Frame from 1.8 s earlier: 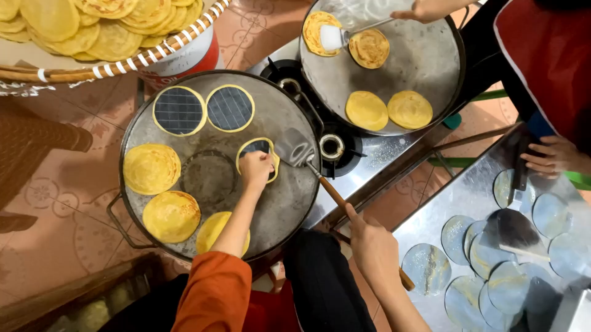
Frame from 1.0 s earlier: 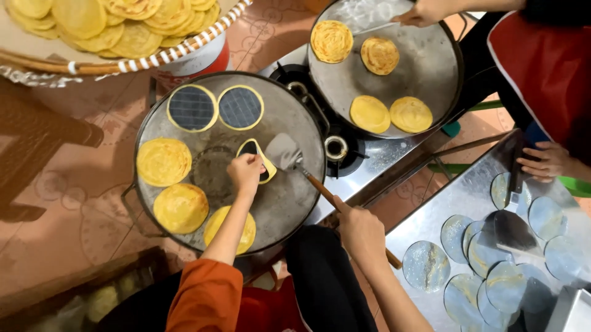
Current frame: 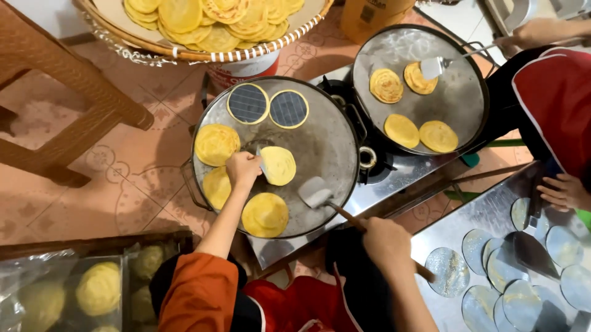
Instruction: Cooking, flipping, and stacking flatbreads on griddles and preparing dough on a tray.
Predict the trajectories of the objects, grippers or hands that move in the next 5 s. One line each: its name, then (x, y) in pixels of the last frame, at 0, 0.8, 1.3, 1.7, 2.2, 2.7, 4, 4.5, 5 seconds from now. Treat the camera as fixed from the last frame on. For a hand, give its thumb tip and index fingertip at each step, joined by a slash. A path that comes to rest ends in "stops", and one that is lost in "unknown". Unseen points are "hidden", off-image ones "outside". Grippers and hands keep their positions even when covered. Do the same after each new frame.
metal spatula with wooden handle: (351, 219) (352, 237) (349, 246) (347, 253) (319, 251) (351, 252) (500, 297) (471, 286) (465, 286)
round blue plastic sheet: (261, 161) (204, 157) (207, 158) (203, 159) (203, 161) (207, 164) hidden hidden hidden
round blue plastic sheet: (288, 109) (288, 109) (288, 109) (288, 109) (288, 109) (288, 109) (292, 115) (290, 153) (286, 157)
round yellow flatbread: (277, 165) (310, 180) (312, 194) (304, 210) stops
round yellow flatbread: (288, 109) (288, 109) (288, 109) (288, 109) (288, 109) (288, 109) (293, 115) (291, 152) (286, 157)
left hand: (259, 156)/(258, 164) (186, 163)/(190, 163) (190, 164)/(195, 164) (188, 164)/(192, 164) (188, 165)/(192, 166) (189, 167)/(191, 166) (301, 137)/(295, 120) (291, 169)/(293, 156) (286, 179)/(286, 168)
right hand: (369, 230)/(362, 225) (383, 284)/(365, 259) (376, 291)/(364, 263) (380, 295)/(368, 270) (352, 280)/(333, 260) (374, 288)/(371, 266) (478, 329)/outside (452, 325)/(459, 324) (448, 325)/(457, 321)

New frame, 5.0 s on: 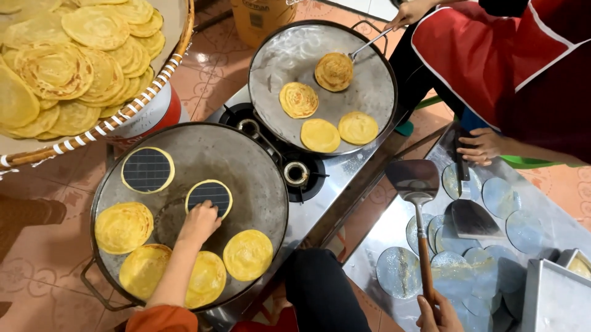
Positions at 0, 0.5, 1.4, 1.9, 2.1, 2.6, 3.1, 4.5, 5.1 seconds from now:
metal spatula with wooden handle: (424, 254) (336, 232) (291, 209) (289, 216) (268, 217) (285, 214) (308, 225) hidden (389, 207)
round blue plastic sheet: (209, 199) (221, 200) (224, 196) (81, 252) (61, 267) (55, 261) (57, 263) (462, 240) hidden
round blue plastic sheet: (147, 170) (147, 170) (147, 170) (147, 170) (147, 170) (147, 170) (147, 170) (147, 170) (163, 176)
round yellow flatbread: (209, 199) (222, 202) (223, 198) (223, 198) (199, 192) (207, 226) (244, 214) (275, 203) (275, 203)
round yellow flatbread: (147, 170) (147, 170) (147, 170) (147, 170) (147, 170) (147, 170) (147, 170) (147, 170) (163, 176)
left hand: (218, 222)/(214, 211) (232, 199)/(232, 198) (222, 193)/(225, 192) (80, 276)/(84, 272) (46, 292)/(49, 289) (37, 290)/(40, 287) (34, 291)/(37, 289) (257, 219)/(260, 217) (177, 186)/(172, 182)
right hand: (421, 300)/(428, 291) (364, 275)/(358, 246) (314, 232)/(305, 213) (307, 221)/(305, 219) (291, 229)/(284, 214) (311, 241)/(304, 224) (319, 235)/(316, 223) (478, 237)/(486, 239) (394, 242)/(402, 234)

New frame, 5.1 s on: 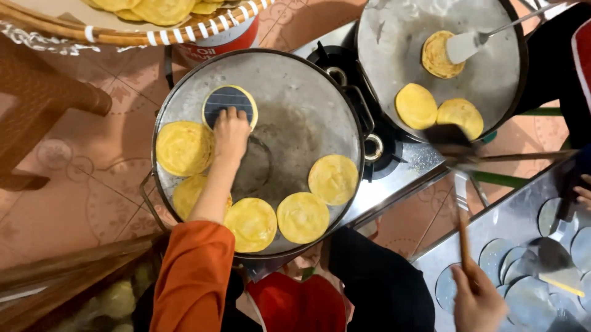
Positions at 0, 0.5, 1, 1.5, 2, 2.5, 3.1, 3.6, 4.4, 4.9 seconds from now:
metal spatula with wooden handle: (464, 231) (326, 175) (292, 169) (279, 143) (290, 181) (258, 201) (263, 187) (295, 177) outside (428, 241)
round blue plastic sheet: (228, 108) (238, 119) (119, 115) (98, 157) (99, 159) (100, 160) (99, 162) (99, 163) (118, 165) (145, 176)
round yellow flatbread: (230, 109) (248, 126) (244, 122) (205, 106) (214, 106) stops
round yellow flatbread: (185, 148) (185, 148) (185, 148) (185, 148) (185, 148) (167, 202) (126, 235) (126, 235) outside hidden
round yellow flatbread: (192, 197) (192, 197) (192, 197) (192, 197) (192, 197) (192, 197) (192, 197) (192, 197) outside hidden
left hand: (243, 125)/(239, 119) (248, 125)/(246, 126) (97, 148)/(99, 152) (58, 198)/(63, 197) (58, 199)/(63, 201) (57, 198)/(63, 196) (59, 198)/(62, 198) (59, 198)/(64, 196) (82, 198)/(85, 198) (115, 193)/(116, 195)
right hand: (456, 270)/(467, 264) (342, 196)/(341, 176) (313, 191)/(312, 178) (299, 173)/(293, 154) (310, 189)/(304, 180) (296, 214)/(280, 205) (291, 208)/(279, 191) (308, 184)/(308, 172) (320, 47)/(325, 43) unknown

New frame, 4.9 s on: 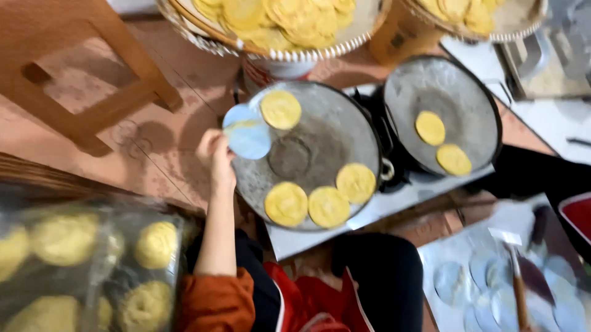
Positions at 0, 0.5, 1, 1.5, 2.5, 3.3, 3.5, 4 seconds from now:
metal spatula with wooden handle: (440, 231) outside outside outside outside stops
round blue plastic sheet: (247, 131) (479, 312) (461, 284) (458, 321) (453, 314) (463, 311) stops
round blue plastic sheet: hidden hidden hidden (431, 272) (460, 273) (462, 268) (454, 257) (469, 262)
round blue plastic sheet: hidden hidden hidden hidden (481, 310) (461, 327) (459, 318) (494, 307)
left hand: (229, 135)/(229, 136) (432, 285)/(431, 289) (427, 288)/(433, 270) (455, 327)/(470, 306) (452, 316)/(465, 294) (451, 298)/(459, 284) (444, 278)/(450, 262) (458, 279)/(466, 266)

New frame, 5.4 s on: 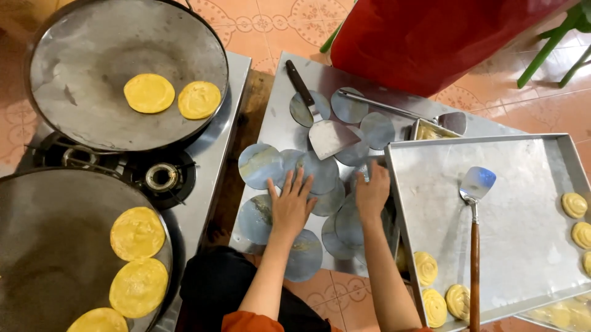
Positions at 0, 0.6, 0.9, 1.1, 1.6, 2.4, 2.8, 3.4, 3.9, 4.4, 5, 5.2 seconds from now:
metal spatula with wooden handle: (475, 244) (475, 244) (475, 244) (475, 244) (475, 244) (475, 244) (475, 244) (468, 220) (190, 126) (182, 128) (177, 116) (134, 132)
round blue plastic sheet: (260, 219) (260, 219) (260, 219) (260, 219) (264, 213) hidden hidden (268, 232) stops
round blue plastic sheet: (356, 223) (362, 221) (361, 219) (327, 208) (310, 201) hidden hidden hidden hidden hidden hidden hidden
round yellow flatbread: (150, 93) (150, 93) (150, 93) (150, 93) (150, 93) (150, 93) (150, 93) (150, 93) (150, 93) (153, 93) (104, 113) (105, 115)
left hand: (314, 198)/(309, 175) (325, 210)/(317, 182) (333, 229)/(329, 200) (278, 191)/(267, 176) (307, 220)/(304, 193) (281, 190)/(262, 173) (286, 187)/(267, 171) (111, 306)/(96, 293) outside outside outside outside
right hand: (356, 173)/(363, 165) (351, 234)/(372, 201) (364, 221)/(380, 199) (339, 205)/(345, 188) (352, 207)/(368, 180) (315, 113)/(314, 105) (387, 192)/(398, 181) (450, 246)/(455, 245) (225, 127)/(228, 123) (221, 121)/(223, 118) (225, 123)/(223, 115) (191, 125)/(189, 118)

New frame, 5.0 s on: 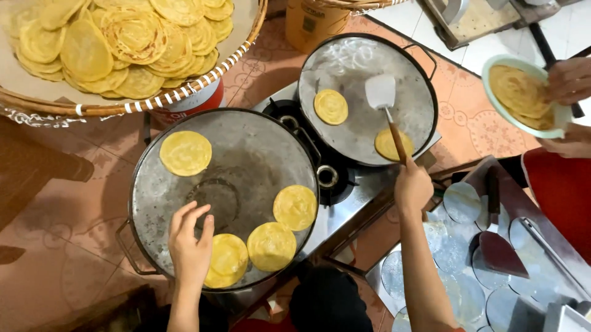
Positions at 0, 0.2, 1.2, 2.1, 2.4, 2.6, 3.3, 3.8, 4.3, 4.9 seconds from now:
metal spatula with wooden handle: (398, 143) (370, 136) outside outside outside outside outside outside outside outside
round yellow flatbread: (331, 106) (331, 107) (335, 125) stops
left hand: (210, 218)/(206, 207) (208, 218)/(205, 208) (324, 276)/(323, 263) (303, 278)/(298, 267) (269, 241)/(264, 230) (255, 223)/(249, 213) (301, 236)/(296, 225) (348, 300)/(346, 288) outside outside
right hand: (404, 165)/(406, 159) (382, 151)/(383, 145) outside outside (496, 288)/(503, 279) (534, 323)/(546, 320) outside outside outside outside

